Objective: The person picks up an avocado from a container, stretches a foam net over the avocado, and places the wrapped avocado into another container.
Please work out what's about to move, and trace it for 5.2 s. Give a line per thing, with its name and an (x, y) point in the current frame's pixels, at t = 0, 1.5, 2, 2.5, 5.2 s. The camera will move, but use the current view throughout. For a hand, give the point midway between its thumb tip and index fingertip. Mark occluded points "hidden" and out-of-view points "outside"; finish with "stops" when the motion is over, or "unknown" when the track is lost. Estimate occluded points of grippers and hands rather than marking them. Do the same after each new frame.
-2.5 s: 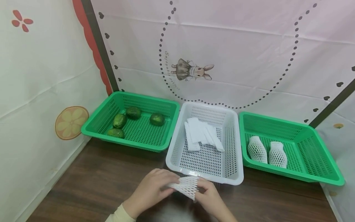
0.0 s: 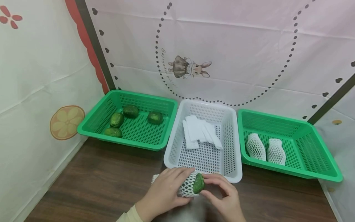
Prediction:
green avocado: (192, 184) hidden hidden (299, 153) (295, 158)
white foam net: (180, 184) (191, 180) (255, 161) (298, 149) (295, 157)
green avocado: (113, 133) (113, 133) (113, 133) (113, 133) (130, 111)
left hand: (186, 182) (212, 202) (215, 202) (173, 164) (128, 111)
right hand: (195, 184) (209, 174) unknown

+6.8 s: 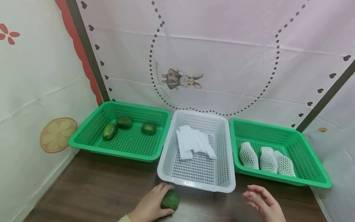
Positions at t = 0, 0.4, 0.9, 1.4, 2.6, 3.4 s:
white foam net: (208, 146) (208, 146) (207, 146) (206, 141) (185, 197) (164, 204)
left hand: (168, 197) (156, 191) (147, 193) (147, 192) (178, 193) (154, 204)
right hand: (243, 187) (214, 143) (200, 147) (203, 142) (187, 191) (170, 198)

